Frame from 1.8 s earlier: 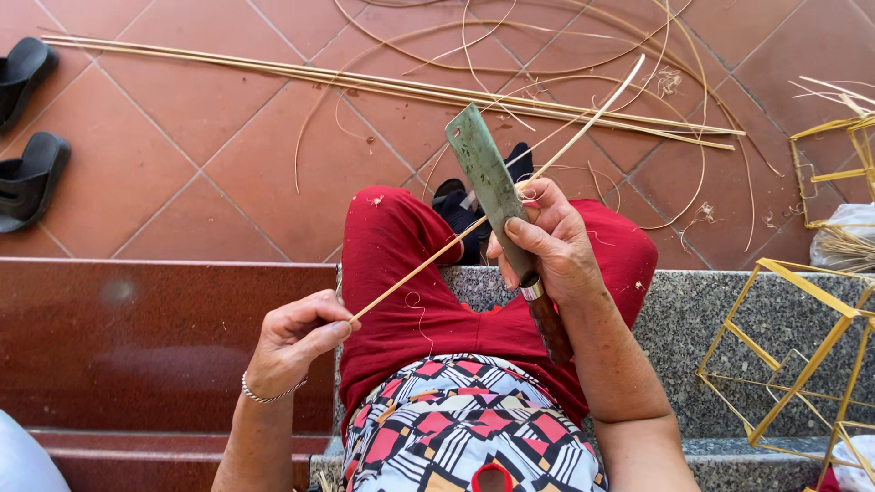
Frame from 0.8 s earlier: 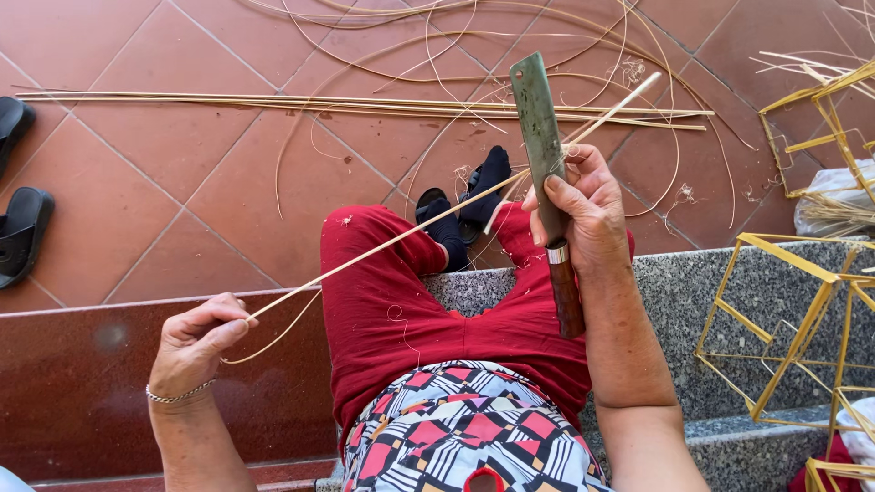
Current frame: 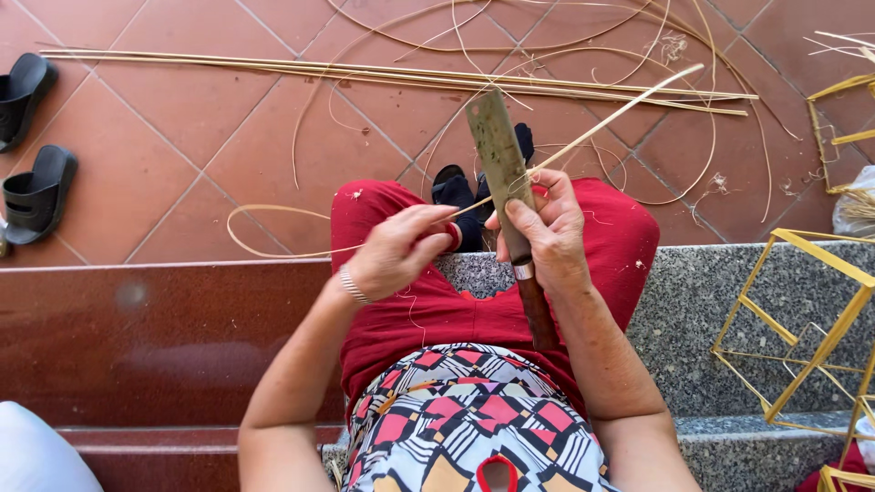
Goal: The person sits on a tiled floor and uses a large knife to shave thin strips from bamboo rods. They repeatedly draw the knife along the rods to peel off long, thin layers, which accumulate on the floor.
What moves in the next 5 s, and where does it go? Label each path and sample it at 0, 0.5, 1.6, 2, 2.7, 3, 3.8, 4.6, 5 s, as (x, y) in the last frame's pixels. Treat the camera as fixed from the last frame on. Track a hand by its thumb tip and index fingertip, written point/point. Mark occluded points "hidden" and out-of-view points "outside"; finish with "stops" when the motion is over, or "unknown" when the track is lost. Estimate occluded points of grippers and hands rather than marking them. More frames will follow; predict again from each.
cleaver knife with wooden handle: (513, 216) (506, 230) (547, 209) (570, 202) (647, 196) (503, 251) (472, 244) (504, 232) (498, 233)
thin flexible bamboo strip: (458, 213) (465, 224) (420, 241) (405, 238) (310, 233) (344, 239) (407, 263) (414, 264) (402, 262)
left hand: (438, 241)/(446, 213) (460, 236)/(464, 229) (365, 275)/(372, 269) (338, 273)/(346, 266) (282, 252)/(289, 250) (331, 253)/(342, 245) (387, 269)/(395, 256) (396, 283)/(403, 277) (395, 275)/(405, 266)
right hand: (514, 201)/(526, 177) (508, 218)/(513, 197) (551, 197)/(560, 174) (575, 190)/(584, 167) (652, 182)/(652, 163) (503, 229)/(481, 197) (471, 227)/(462, 212) (506, 219)/(502, 204) (498, 221)/(496, 209)

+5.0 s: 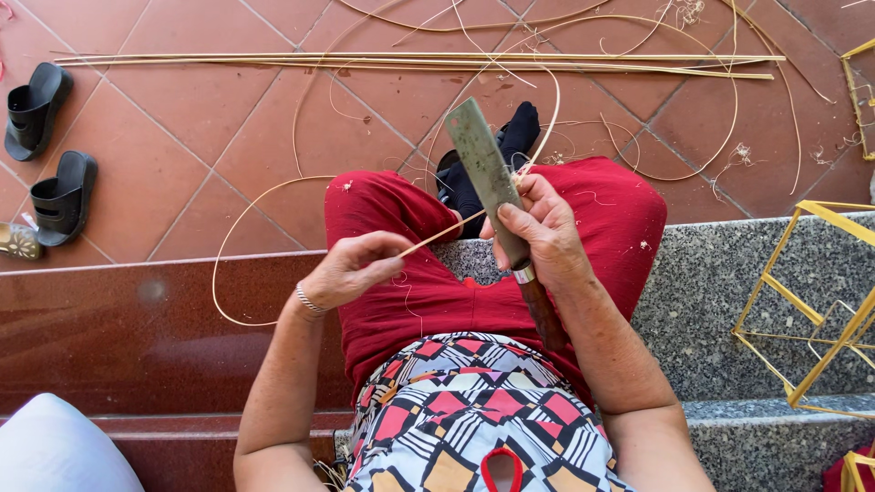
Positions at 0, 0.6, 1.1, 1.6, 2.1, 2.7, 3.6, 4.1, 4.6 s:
cleaver knife with wooden handle: (506, 219) (487, 241) (501, 232) (518, 217) (552, 203) (603, 191) (670, 203) (528, 249) (571, 243)
thin flexible bamboo strip: (407, 251) (453, 232) (450, 243) (428, 257) (400, 267) (373, 265) (342, 226) (427, 227) (359, 238)
left hand: (402, 264)/(413, 254) (448, 239)/(453, 232) (436, 256)/(443, 249) (407, 270)/(415, 265) (372, 282)/(380, 276) (321, 287)/(329, 280) (340, 232)/(347, 223) (441, 229)/(439, 212) (354, 251)/(379, 232)
right hand: (505, 206)/(504, 193) (490, 224)/(488, 210) (504, 215)/(505, 199) (521, 207)/(525, 191) (559, 192)/(563, 175) (612, 178)/(622, 163) (689, 182)/(682, 158) (534, 225)/(519, 188) (575, 198)/(555, 157)

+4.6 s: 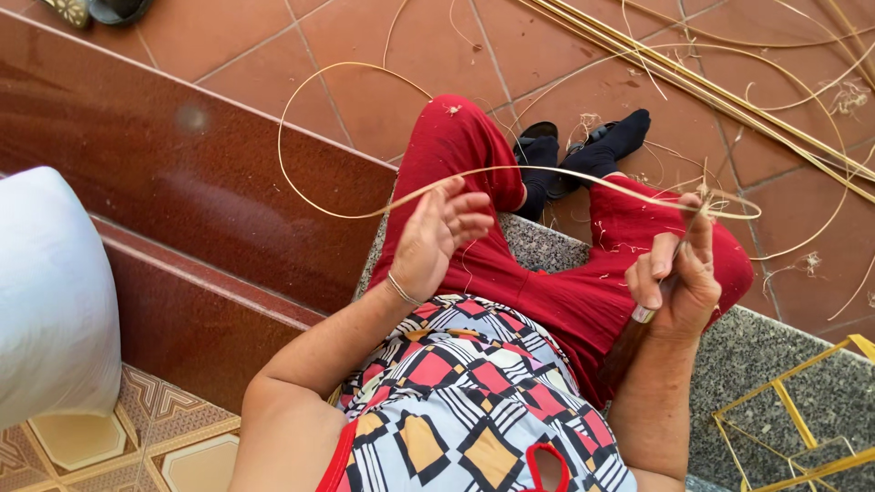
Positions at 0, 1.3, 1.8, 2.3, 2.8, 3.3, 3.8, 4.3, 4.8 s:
cleaver knife with wooden handle: (659, 290) (613, 289) (530, 257) (533, 250) (561, 236) (601, 225) (544, 248) (536, 247) (556, 250)
thin flexible bamboo strip: (444, 182) (585, 189) (548, 215) (563, 208) (596, 192) (565, 208) (572, 207) (575, 203) (594, 209)
left hand: (436, 192)/(463, 185) (560, 194)/(573, 194) (501, 237)/(512, 225) (492, 246)/(494, 238) (446, 256)/(449, 249) (398, 256)/(400, 250) (409, 243)/(412, 239) (467, 252)/(472, 235) (490, 246)/(498, 240)
right hand: (690, 250)/(691, 201) (631, 273)/(618, 224) (535, 249)/(531, 220) (539, 244)/(536, 225) (568, 227)/(567, 207) (613, 218)/(619, 197) (552, 237)/(533, 210) (540, 229)/(539, 214) (566, 233)/(562, 222)

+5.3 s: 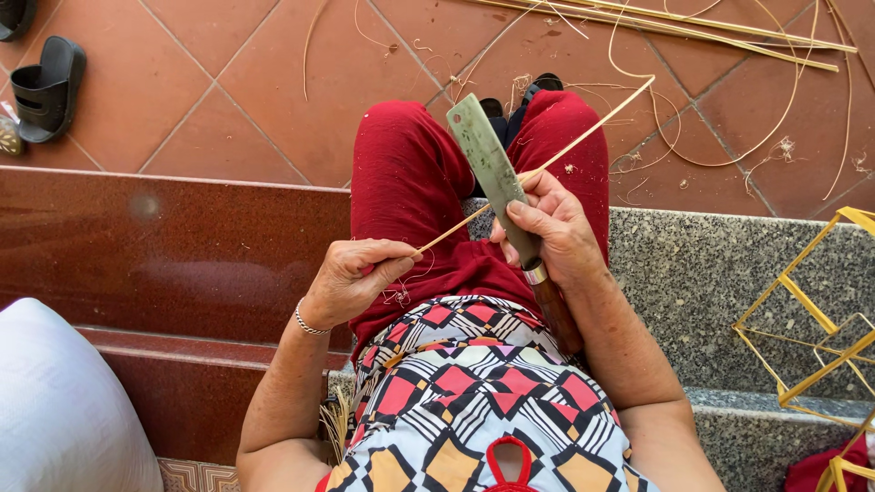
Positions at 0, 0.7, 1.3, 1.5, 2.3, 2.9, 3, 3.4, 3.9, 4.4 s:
cleaver knife with wooden handle: (514, 219) (569, 193) (539, 210) (502, 233) (541, 221) (566, 212) (565, 210) (571, 206) (510, 231) (538, 220)
thin flexible bamboo strip: (479, 213) (486, 199) (499, 196) (521, 189) (496, 209) (479, 210) (473, 209) (439, 201) (479, 210) (468, 218)
left hand: (410, 263)/(415, 252) (331, 277)/(339, 267) (386, 263)/(394, 234) (459, 229)/(465, 215) (417, 250)/(424, 239) (351, 260)/(359, 246) (339, 257)/(347, 245) (303, 238)/(311, 228) (483, 219)/(487, 207) (443, 230)/(450, 224)
right hand: (515, 203)/(511, 190) (576, 176)/(574, 162) (542, 190)/(544, 179) (503, 212)/(501, 200) (546, 201)/(546, 188) (571, 194)/(572, 182) (574, 192)/(576, 180) (577, 189)/(582, 176) (514, 214)/(514, 200) (542, 203)/(545, 187)

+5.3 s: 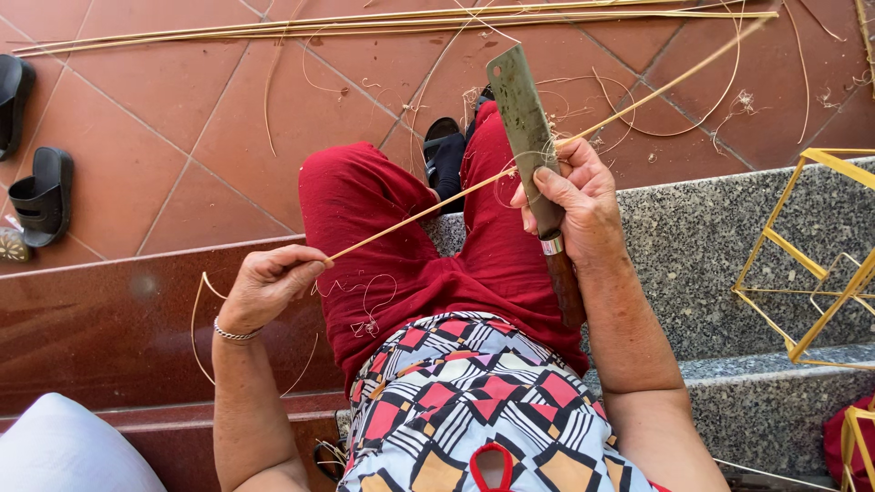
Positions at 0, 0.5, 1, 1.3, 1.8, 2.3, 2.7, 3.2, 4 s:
cleaver knife with wooden handle: (540, 184) (519, 204) (491, 225) (513, 207) (530, 198) (570, 175) (683, 159) (499, 232) (671, 179)
thin flexible bamboo strip: (390, 230) (396, 243) (442, 220) (412, 229) (388, 240) (352, 243) (330, 224) (423, 195) (420, 180)
left hand: (320, 268)/(327, 263) (366, 266)/(375, 237) (428, 233)/(436, 223) (392, 245)/(404, 236) (371, 256)/(380, 245) (347, 252)/(356, 236) (332, 232)/(340, 225) (407, 208)/(422, 203) (404, 197)/(420, 191)
right hand: (541, 170)/(544, 153) (519, 187)/(523, 173) (493, 210)/(493, 195) (516, 194)/(518, 179) (531, 182)/(532, 167) (574, 160)/(578, 143) (702, 128)/(697, 117) (503, 223)/(485, 143) (689, 134)/(691, 86)

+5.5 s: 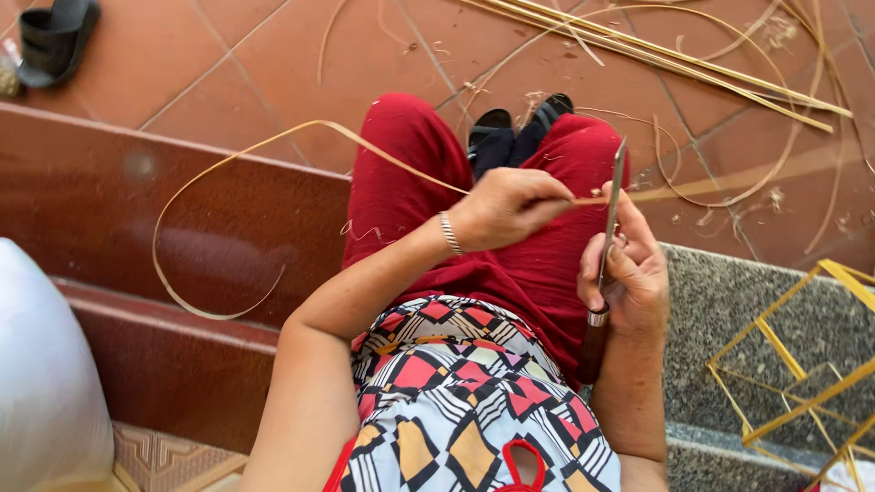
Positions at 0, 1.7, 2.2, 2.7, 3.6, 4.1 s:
cleaver knife with wooden handle: (606, 260) hidden (617, 191) (610, 192) (595, 195) (621, 231)
thin flexible bamboo strip: (472, 194) outside outside stops
long straight bamboo rod: (561, 29) (561, 29) (561, 29) (561, 29) (528, 21) (559, 44)
left hand: (562, 207)/(567, 199) (484, 36)/(480, 36) (536, 103)/(506, 99) (482, 96)/(480, 83) (499, 97)/(501, 94) (559, 141)/(555, 138)

